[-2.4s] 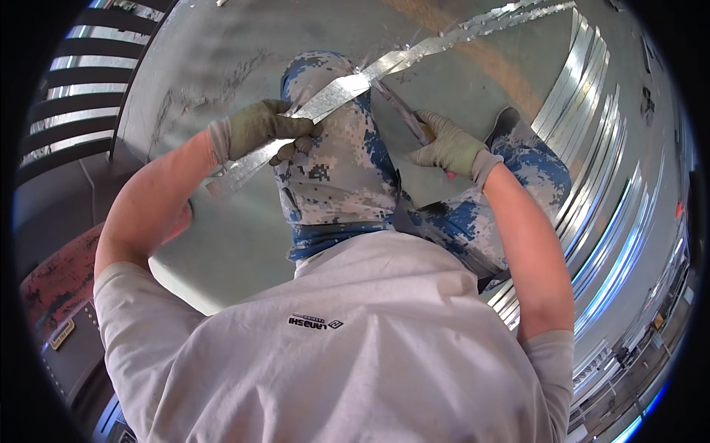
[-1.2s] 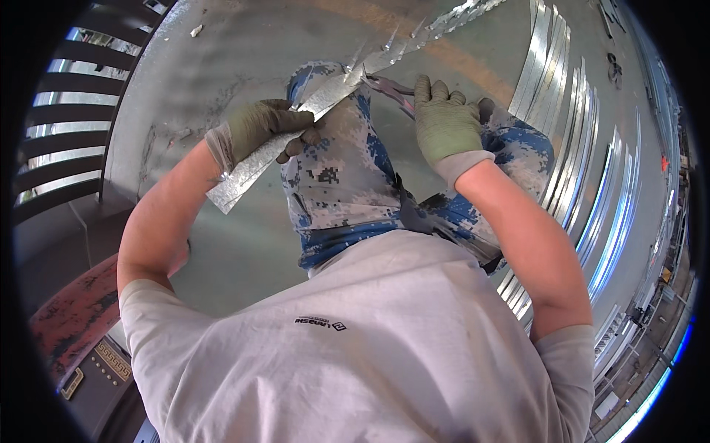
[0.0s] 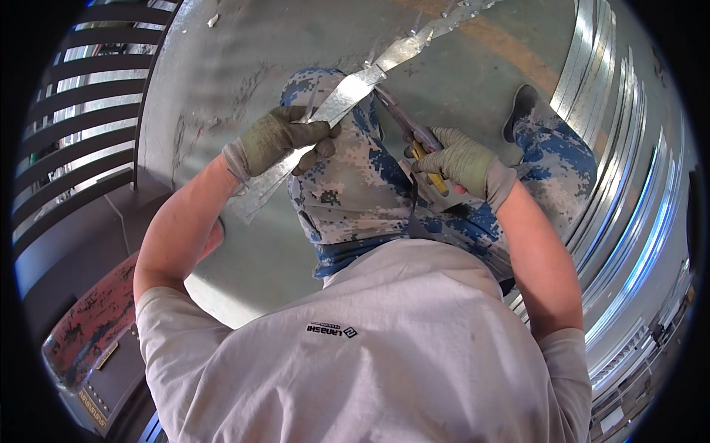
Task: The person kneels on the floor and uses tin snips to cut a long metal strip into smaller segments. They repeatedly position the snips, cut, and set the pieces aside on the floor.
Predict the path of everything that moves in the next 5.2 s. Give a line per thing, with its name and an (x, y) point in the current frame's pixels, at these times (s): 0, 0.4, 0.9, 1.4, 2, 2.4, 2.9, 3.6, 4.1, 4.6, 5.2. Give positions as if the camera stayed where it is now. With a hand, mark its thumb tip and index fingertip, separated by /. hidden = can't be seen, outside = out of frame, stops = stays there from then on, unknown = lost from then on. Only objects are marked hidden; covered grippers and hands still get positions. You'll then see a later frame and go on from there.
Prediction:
spiked metal strip: (361, 82) (360, 82) (362, 80) (366, 79) (367, 80) (369, 78) (370, 75) (372, 74) (371, 75) (377, 72) (387, 63)
yellow-handled snips: (419, 137) (419, 135) (414, 127) (415, 109) (419, 105) (427, 118) (402, 155) (402, 151) (401, 152) (397, 145) (406, 141)
left hand: (330, 126)/(336, 130) (332, 126)/(337, 131) (331, 124)/(337, 130) (341, 119)/(344, 128) (333, 117)/(347, 121) (322, 128)/(335, 130) (330, 130)/(342, 127) (331, 126)/(343, 124) (330, 124)/(342, 122) (335, 126)/(348, 124) (331, 116)/(348, 119)
right hand: (418, 165)/(413, 152) (413, 162)/(409, 144) (416, 157)/(406, 142) (430, 147)/(442, 121) (440, 133)/(444, 113) (439, 149)/(436, 132) (400, 184)/(406, 180) (394, 181)/(396, 172) (392, 178)/(386, 167) (406, 166)/(405, 147) (407, 182)/(400, 135)

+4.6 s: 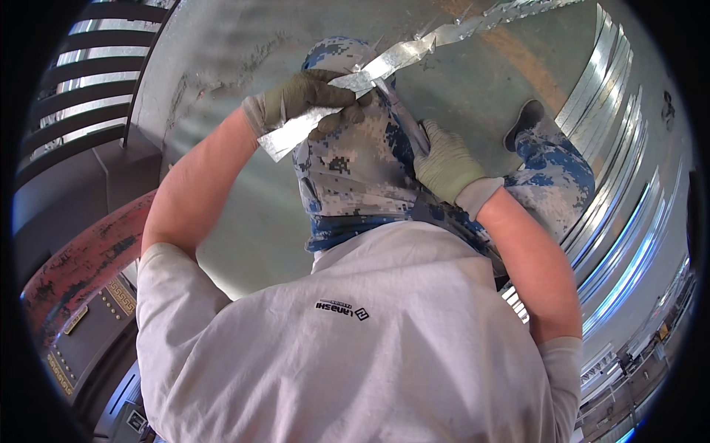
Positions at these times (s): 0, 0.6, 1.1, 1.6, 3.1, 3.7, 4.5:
spiked metal strip: (408, 52) (422, 45) (418, 51) (421, 53) stops
yellow-handled snips: (410, 128) (423, 125) (409, 96) (419, 109) (423, 134) (417, 138) (405, 136)
left hand: (356, 96)/(368, 97) (355, 85)/(370, 92) (362, 81)/(374, 89) (364, 81)/(379, 90) (307, 100)/(315, 113) (310, 111)/(321, 115) (312, 105)/(318, 118)
right hand: (417, 150)/(418, 132) (419, 164)/(416, 119) (428, 125)/(442, 95) (439, 148)/(446, 103) (425, 167)/(420, 144) (412, 172)/(406, 158) (397, 164)/(393, 153)

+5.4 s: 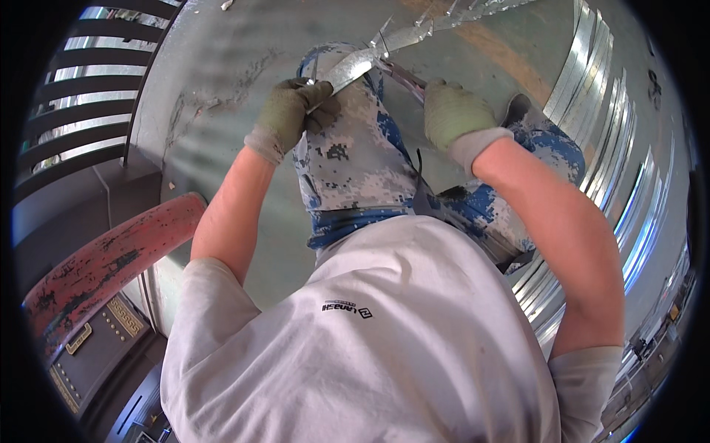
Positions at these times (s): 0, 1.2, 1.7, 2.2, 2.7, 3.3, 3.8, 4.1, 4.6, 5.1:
spiked metal strip: (408, 37) (415, 36) (421, 31) (425, 29) (431, 24) (427, 28) (441, 25) (440, 31) (431, 35) (428, 37)
yellow-handled snips: (410, 83) (392, 137) (385, 135) (384, 135) (377, 116) (394, 121) (361, 98) (377, 98) (381, 112) (380, 152)
left hand: (326, 85)/(331, 96) (319, 69)/(321, 94) (321, 70)/(324, 91) (322, 73)/(327, 83) (323, 75)/(330, 78) (327, 74)/(330, 75) (327, 62)/(329, 77) (329, 66)/(334, 74) (327, 73)/(328, 76) (327, 73)/(329, 76)
right hand: (436, 109)/(436, 96) (382, 162)/(388, 157) (380, 163)/(383, 158) (377, 169)/(371, 151) (395, 150)/(403, 122) (396, 164)/(393, 107) (374, 122)/(394, 94) (396, 117)/(408, 85) (406, 126)/(418, 96) (378, 189)/(378, 174)

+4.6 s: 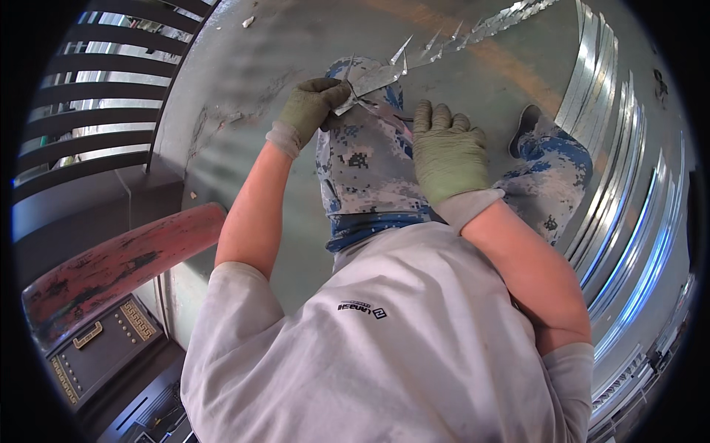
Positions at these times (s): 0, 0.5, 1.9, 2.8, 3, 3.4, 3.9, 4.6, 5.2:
spiked metal strip: (440, 51) (437, 53) (441, 47) (489, 22) (510, 28) (529, 17) (526, 9) (505, 38) (489, 17)
yellow-handled snips: (397, 123) (398, 161) (378, 132) (456, 142) (457, 151) (447, 150) (443, 128) (419, 144) (419, 144)
left hand: (347, 88)/(348, 91) (347, 87)/(349, 91) (352, 88)/(354, 90) (349, 87)/(351, 95) (359, 87)/(361, 94) (374, 85)/(379, 94) (388, 98)/(388, 111) (282, 185)/(300, 174) (265, 199)/(274, 195)
right hand: (421, 136)/(431, 108) (395, 194)/(395, 181) (394, 169)/(409, 147) (451, 155)/(452, 155) (449, 165)/(450, 163) (444, 161)/(444, 144) (436, 130)/(438, 132) (510, 41)/(488, 40) (484, 20)/(480, 9)

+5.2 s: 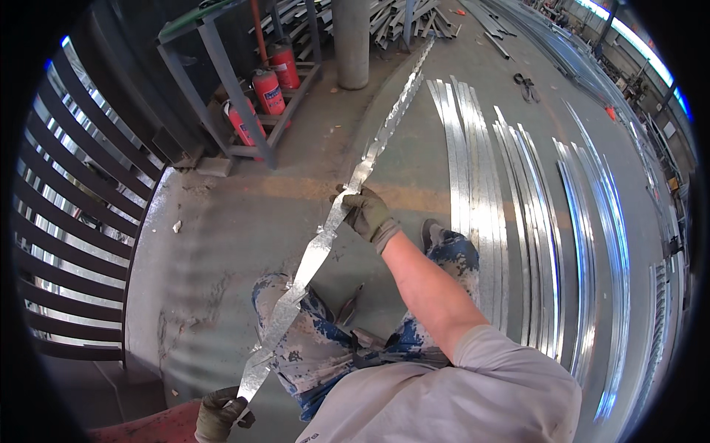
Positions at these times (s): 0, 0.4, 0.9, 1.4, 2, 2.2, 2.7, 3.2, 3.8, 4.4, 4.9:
spiked metal strip: (344, 202) (328, 140) (319, 77) (374, 117) (403, 96) (403, 98) (409, 97) (410, 100) (400, 129) (370, 129) (404, 129)
left hand: (242, 400)/(247, 394) (243, 376)/(247, 373) (238, 333)/(242, 336) (270, 288)/(276, 288) (380, 184)/(381, 190) (377, 196)/(379, 201) (387, 172)/(388, 174) (383, 182)/(384, 182) (376, 193)/(376, 195) (332, 187)/(328, 189) (351, 229)/(348, 230)
right hand: (346, 196)/(341, 186) (333, 163)/(338, 141) (327, 94)/(333, 82) (375, 135)/(375, 130) (413, 135)/(407, 141) (408, 172)/(405, 176) (407, 188)/(405, 192) (402, 191)/(400, 196) (401, 185)/(399, 193) (397, 182)/(395, 189) (401, 200)/(399, 204)

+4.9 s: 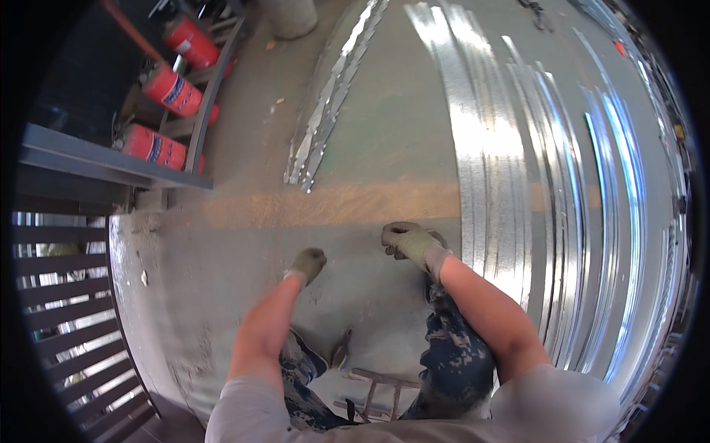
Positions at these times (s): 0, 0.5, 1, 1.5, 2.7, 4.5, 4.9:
plain flat metal strip: (466, 199) (466, 199) (466, 199) (466, 199) (445, 281) (465, 227) (491, 209)
left hand: (324, 256)/(321, 252) (287, 314)/(290, 298) (221, 365)/(218, 346) (234, 363)/(229, 347) (243, 355)/(236, 342) (256, 362)/(248, 345) (269, 380)/(263, 358)
right hand: (385, 235)/(384, 233) (469, 348)/(472, 343) (443, 382)/(446, 382) (452, 330)/(463, 329) (471, 315)/(483, 313) (482, 330)/(485, 318) (510, 330)/(513, 312)

